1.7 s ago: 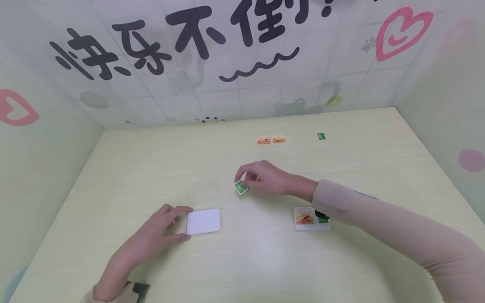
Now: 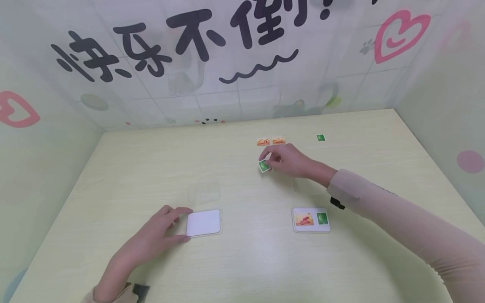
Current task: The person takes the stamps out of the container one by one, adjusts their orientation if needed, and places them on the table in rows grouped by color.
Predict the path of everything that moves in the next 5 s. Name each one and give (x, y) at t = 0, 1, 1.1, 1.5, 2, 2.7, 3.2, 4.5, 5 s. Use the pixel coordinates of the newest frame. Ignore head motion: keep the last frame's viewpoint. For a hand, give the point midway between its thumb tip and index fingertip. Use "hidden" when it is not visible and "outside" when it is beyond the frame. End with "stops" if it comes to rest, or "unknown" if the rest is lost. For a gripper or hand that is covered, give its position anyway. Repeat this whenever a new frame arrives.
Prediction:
green stamp: (264, 166) (286, 151) (289, 150) (295, 147) (300, 142) (306, 138) stops
right hand: (256, 163) (279, 147) (281, 147) (288, 144) (292, 139) (300, 135) stops

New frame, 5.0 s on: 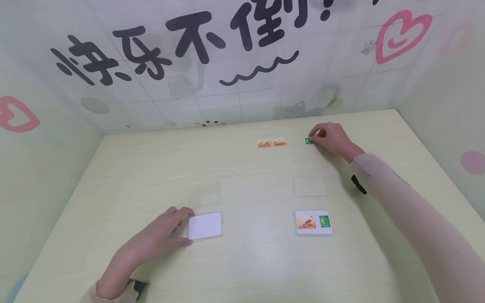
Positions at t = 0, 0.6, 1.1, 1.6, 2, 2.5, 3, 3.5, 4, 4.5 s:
left hand: (187, 230) (187, 230) (187, 230) (188, 228) (200, 213) (220, 211) (241, 213) (262, 210) (274, 209) (283, 211)
right hand: (303, 138) (305, 137) (307, 136) (304, 143) (306, 148) (306, 155) (307, 160) (309, 165) (312, 172) (309, 186)

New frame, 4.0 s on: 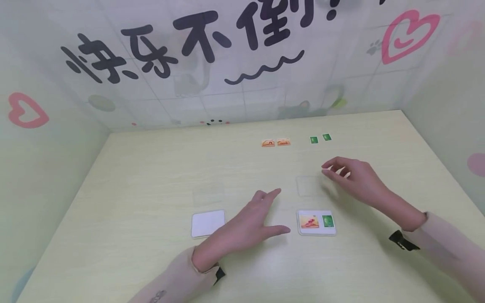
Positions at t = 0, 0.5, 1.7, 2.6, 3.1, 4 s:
left hand: (277, 208) (286, 210) (295, 218) stops
right hand: (315, 172) (313, 186) (308, 216) (307, 223) stops

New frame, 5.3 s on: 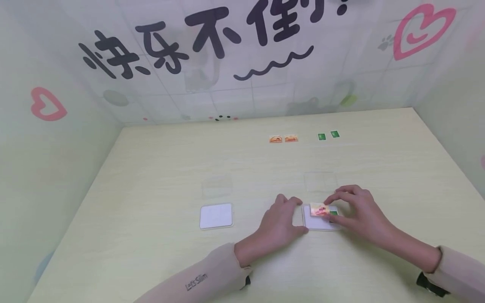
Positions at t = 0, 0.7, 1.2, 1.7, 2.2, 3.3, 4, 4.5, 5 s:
orange and red stamp: (320, 210) (321, 201) (319, 194) (315, 183) (310, 170) (301, 156) (293, 149) (287, 144) (281, 142)
left hand: (296, 218) (295, 225) (294, 228) (293, 234) (294, 239) stops
right hand: (319, 214) (319, 205) (318, 196) (312, 184) (308, 172) (299, 158) (292, 150) (284, 145) (279, 143)

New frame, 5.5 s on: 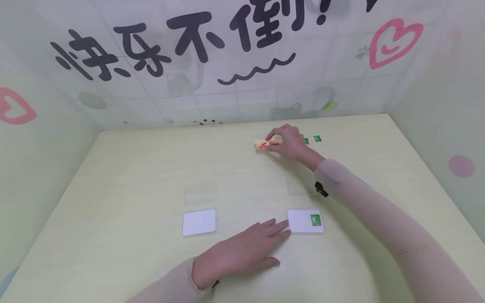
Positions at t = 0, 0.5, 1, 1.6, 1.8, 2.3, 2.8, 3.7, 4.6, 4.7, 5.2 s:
orange and red stamp: (262, 145) (258, 143) (254, 142) (249, 142) stops
right hand: (260, 145) (255, 142) (251, 142) (246, 142) (246, 142) (245, 144) (244, 144) (243, 141) (247, 141) (247, 141) (252, 146)

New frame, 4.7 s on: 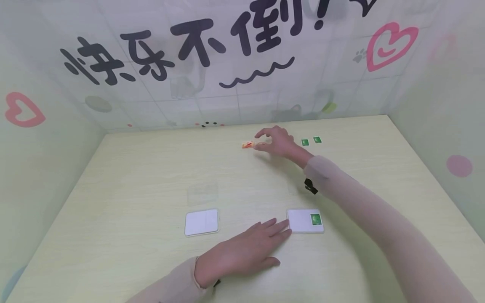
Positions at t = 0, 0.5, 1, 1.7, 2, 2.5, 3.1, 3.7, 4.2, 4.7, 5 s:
right hand: (248, 142) (252, 147) (260, 156) (286, 179) (292, 190) (300, 200) (309, 214) (311, 220) stops

